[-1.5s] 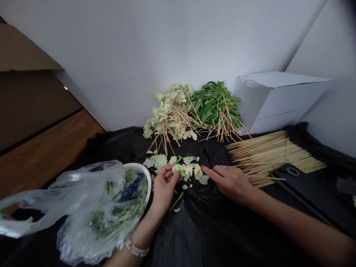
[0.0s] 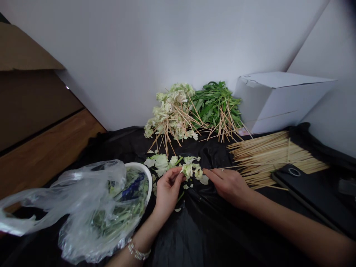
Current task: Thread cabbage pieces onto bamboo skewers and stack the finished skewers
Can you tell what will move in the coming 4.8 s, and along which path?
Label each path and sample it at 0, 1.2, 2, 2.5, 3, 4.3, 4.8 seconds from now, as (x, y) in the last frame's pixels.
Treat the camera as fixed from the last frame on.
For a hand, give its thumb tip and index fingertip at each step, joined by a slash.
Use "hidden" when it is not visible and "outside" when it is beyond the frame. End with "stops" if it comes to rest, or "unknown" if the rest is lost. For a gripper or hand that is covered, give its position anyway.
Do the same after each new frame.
bamboo skewer loaded with cabbage: (193, 171) (193, 170) (217, 122) (247, 83) (199, 81) (199, 95) (199, 95)
left hand: (185, 173)/(184, 170) (185, 174)/(184, 170) (204, 207)/(208, 207) (205, 206)/(206, 208) (204, 205)/(206, 208) (214, 232)/(219, 209) (163, 211)/(167, 200)
right hand: (214, 178)/(203, 171) (213, 177)/(206, 174) (243, 141)/(235, 135) (250, 112)/(243, 114) (195, 100)/(194, 97) (212, 164)/(210, 166) (213, 171)/(211, 174)

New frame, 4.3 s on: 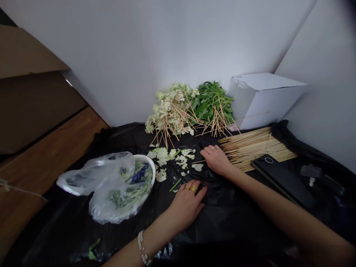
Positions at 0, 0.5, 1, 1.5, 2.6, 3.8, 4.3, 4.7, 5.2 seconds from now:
bamboo skewer: (205, 161) (205, 161) (203, 160) (203, 159) (202, 160) (198, 150) (197, 153) (198, 161) (197, 168)
white cabbage piece: hidden hidden hidden hidden hidden (173, 179) (179, 159) (187, 162) (187, 169)
left hand: (204, 205)/(208, 188) (165, 191)/(168, 183) (159, 191)/(160, 180) (166, 168)/(164, 160) (164, 157)/(167, 149) (170, 169)/(176, 168) (173, 159)/(171, 161) (185, 165)/(184, 161) (188, 166)/(186, 169)
right hand: (205, 155)/(203, 157) (206, 161)/(204, 163) (206, 161)/(205, 163) (206, 161)/(203, 162) (205, 161)/(201, 163) (200, 153)/(192, 147) (194, 155)/(193, 150) (192, 164)/(196, 169) (191, 169)/(192, 173)

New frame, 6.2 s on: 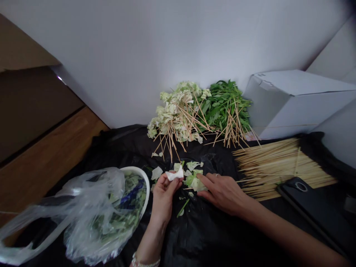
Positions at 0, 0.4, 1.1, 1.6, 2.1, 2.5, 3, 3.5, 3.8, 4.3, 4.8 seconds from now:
bamboo skewer: (209, 185) (206, 183) (207, 184) (207, 185) (211, 184) (213, 173) (213, 173) (203, 180) (203, 181) (203, 181) (209, 169)
pale green cabbage piece: (198, 185) (198, 185) (198, 185) (198, 185) (198, 185) (198, 185) (201, 184) (181, 175) (181, 175) (188, 178) (201, 170)
white cabbage piece: (175, 174) (178, 177) (184, 176) (187, 177) (200, 180) (206, 169) (206, 169) (198, 180) (198, 181) (198, 180) (205, 167)
left hand: (179, 178)/(176, 174) (180, 180)/(175, 179) (182, 182)/(179, 182) (185, 183)/(182, 182) (197, 191)/(195, 184) (199, 192)/(198, 182) (197, 193)/(199, 195) (181, 179)/(176, 181) (182, 180)/(176, 181) (182, 183)/(182, 184) (195, 189)/(194, 179)
right hand: (199, 193)/(198, 178) (211, 184)/(196, 178) (214, 187)/(198, 178) (212, 189)/(199, 181) (211, 184)/(202, 178) (215, 176)/(207, 170) (215, 176)/(206, 170) (210, 185)/(199, 178) (210, 185)/(199, 177) (211, 186)/(199, 179) (216, 174)/(207, 167)

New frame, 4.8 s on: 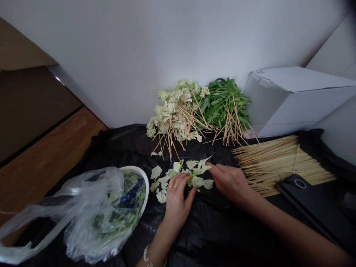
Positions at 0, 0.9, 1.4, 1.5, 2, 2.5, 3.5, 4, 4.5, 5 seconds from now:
bamboo skewer: (207, 168) (205, 171) (200, 177) (200, 177) (200, 177) (200, 178) (201, 169) (198, 176) stops
pale green cabbage piece: (199, 168) (198, 170) (194, 176) (194, 176) (194, 176) (195, 176) hidden hidden hidden hidden
white cabbage piece: (204, 165) (202, 168) (197, 173) (197, 173) (198, 173) (198, 173) hidden hidden hidden hidden
small pale cabbage piece: (187, 175) (179, 173) (178, 172) (178, 172) (182, 174) (189, 176) (192, 167) (189, 176) stops
left hand: (194, 187)/(193, 177) (180, 177)/(176, 174) (179, 177)/(173, 175) (180, 177)/(174, 176) (184, 180)/(179, 177) (190, 184)/(186, 178) (177, 174)/(178, 177) (174, 175)/(174, 180) (176, 174)/(175, 173) (180, 177)/(177, 173)
right hand: (215, 172)/(206, 166) (210, 175)/(204, 168) (211, 184)/(198, 176) (211, 184)/(198, 176) (212, 184)/(199, 176) (211, 185)/(199, 178) (213, 176)/(203, 170) (210, 183)/(199, 176) stops

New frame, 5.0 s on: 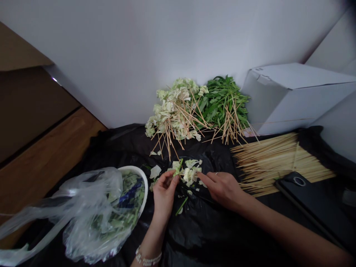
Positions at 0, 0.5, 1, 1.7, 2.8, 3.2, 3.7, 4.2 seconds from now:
bamboo skewer: (197, 176) (197, 176) (197, 177) (197, 176) (195, 179) (201, 161) (199, 164) (195, 175)
green ribbed cabbage piece: (177, 171) (176, 172) (177, 175) (179, 174) (186, 179) (191, 161) (190, 163) (184, 176)
left hand: (179, 176)/(176, 172) (178, 177)/(173, 175) (181, 178)/(175, 177) (177, 176)/(174, 173) (183, 182)/(180, 178) (181, 177)/(184, 176) (181, 178)/(183, 173) (177, 176)/(172, 173)
right hand: (209, 182)/(198, 175) (209, 182)/(197, 175) (209, 183)/(198, 176) (209, 182)/(197, 176) (209, 184)/(196, 180) (217, 167)/(206, 161) (214, 170)/(204, 164) (206, 182)/(198, 175)

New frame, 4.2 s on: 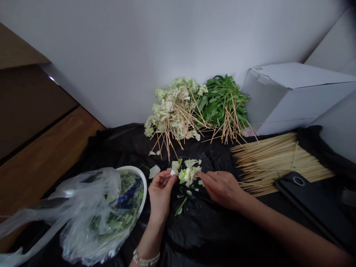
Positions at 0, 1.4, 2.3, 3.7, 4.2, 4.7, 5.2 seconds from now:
bamboo skewer: (194, 175) (192, 176) (192, 175) (191, 77) (189, 86) stops
left hand: (176, 176)/(171, 173) (177, 177)/(171, 169) (179, 179)/(178, 168) (180, 179)/(182, 176) (181, 179)/(183, 177) (183, 180)/(185, 177) (189, 182)/(188, 179)
right hand: (205, 182)/(198, 175) (209, 183)/(196, 176) (207, 181)/(196, 176) (200, 105)/(198, 97) (197, 109)/(198, 101) (211, 145)/(206, 144) (253, 163)/(251, 166)

